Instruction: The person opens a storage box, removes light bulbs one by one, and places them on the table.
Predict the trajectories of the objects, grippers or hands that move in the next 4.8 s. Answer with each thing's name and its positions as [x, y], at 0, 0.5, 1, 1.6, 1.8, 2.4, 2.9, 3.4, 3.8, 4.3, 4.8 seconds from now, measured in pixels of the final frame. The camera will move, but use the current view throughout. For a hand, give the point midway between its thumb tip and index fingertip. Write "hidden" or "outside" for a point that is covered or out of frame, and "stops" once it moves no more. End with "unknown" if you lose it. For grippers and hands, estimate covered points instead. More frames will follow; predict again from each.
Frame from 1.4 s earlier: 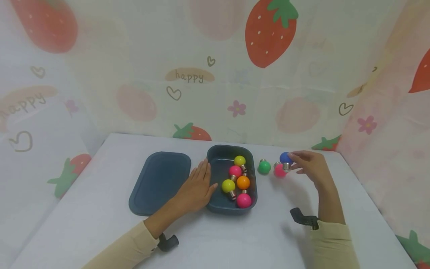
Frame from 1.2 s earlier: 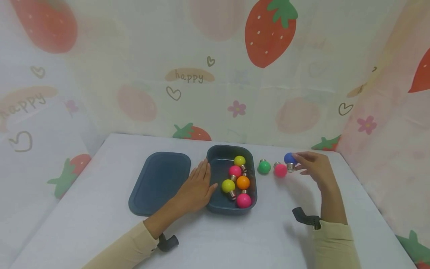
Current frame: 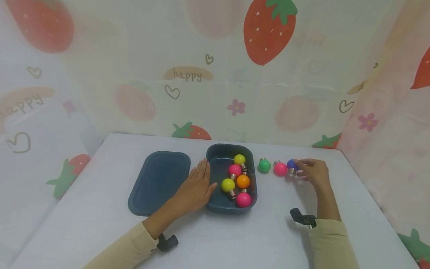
right hand: [288, 159] [285, 161] [282, 162] [282, 161] [284, 161] [288, 153] [280, 149] [268, 149] [256, 154] [243, 161] [232, 171]

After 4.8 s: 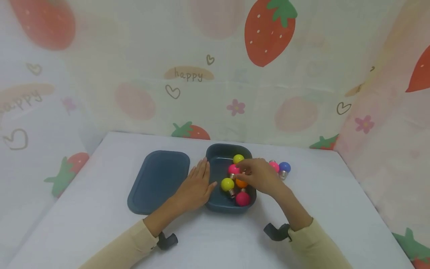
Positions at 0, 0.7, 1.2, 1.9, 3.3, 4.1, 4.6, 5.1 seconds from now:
yellow light bulb: [228, 186] [227, 185] [226, 185] [228, 182] [254, 168] [268, 163] [280, 160] [288, 161]
right hand: [231, 170] [223, 179] [221, 181] [223, 178] [249, 164] [263, 158] [274, 156] [283, 156]

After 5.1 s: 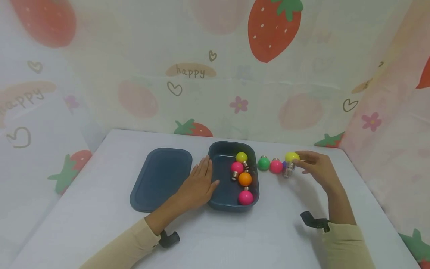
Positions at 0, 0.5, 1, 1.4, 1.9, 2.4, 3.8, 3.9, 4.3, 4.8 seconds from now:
yellow light bulb: [292, 159] [301, 162] [302, 167] [301, 169] [300, 170] stops
right hand: [286, 155] [295, 158] [295, 162] [295, 164] [294, 165] [294, 165] [295, 153] [291, 153] [273, 157] [259, 162]

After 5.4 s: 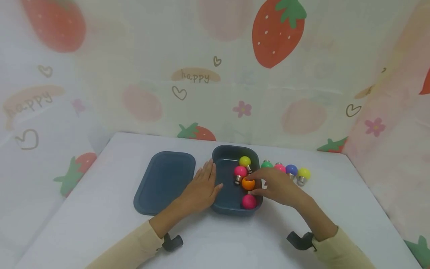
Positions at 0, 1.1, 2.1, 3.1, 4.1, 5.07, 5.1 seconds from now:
pink light bulb: [249, 201] [242, 199] [245, 180] [270, 168] [268, 179] stops
right hand: [244, 184] [239, 196] [241, 176] [266, 163] [263, 174] stops

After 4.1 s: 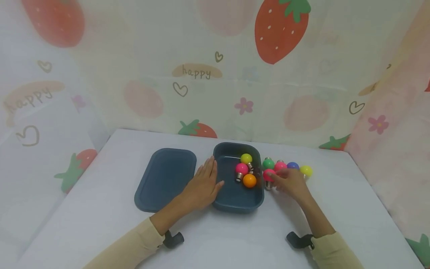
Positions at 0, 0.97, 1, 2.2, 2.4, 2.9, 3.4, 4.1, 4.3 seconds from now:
right hand: [265, 172] [263, 175] [263, 175] [272, 163] [268, 164] [249, 168] [241, 180] stops

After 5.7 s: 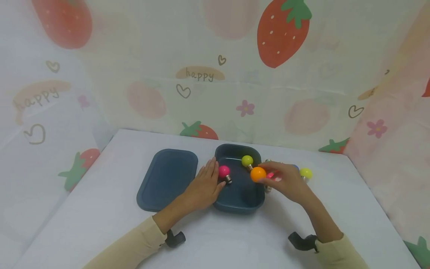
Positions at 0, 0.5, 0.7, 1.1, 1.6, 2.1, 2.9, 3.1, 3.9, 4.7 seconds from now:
orange light bulb: [259, 175] [269, 170] [272, 169] [277, 168] [282, 170] [284, 175] [282, 180] stops
right hand: [253, 172] [264, 166] [267, 165] [271, 163] [277, 164] [279, 169] [277, 173] [276, 173] [277, 173] [285, 162]

